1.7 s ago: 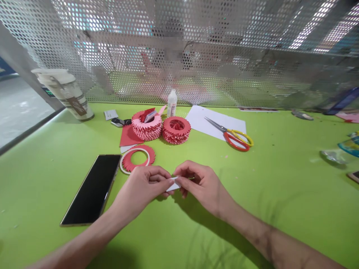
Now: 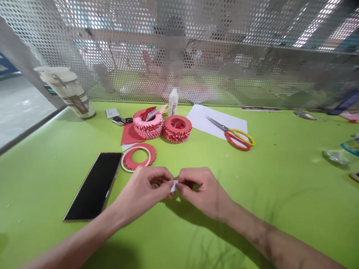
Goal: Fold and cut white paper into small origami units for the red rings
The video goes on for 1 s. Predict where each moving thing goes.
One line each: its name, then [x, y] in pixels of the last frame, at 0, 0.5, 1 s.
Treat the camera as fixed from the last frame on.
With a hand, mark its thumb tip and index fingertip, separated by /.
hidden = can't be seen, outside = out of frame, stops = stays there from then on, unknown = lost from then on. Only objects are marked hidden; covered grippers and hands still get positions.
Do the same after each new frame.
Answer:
small white folded paper: [174, 186] [185, 174] [175, 178]
left hand: [174, 184]/[174, 193] [161, 179]/[163, 184] [172, 174]/[170, 186]
right hand: [177, 185]/[180, 197] [191, 169]/[197, 184] [184, 172]/[185, 187]

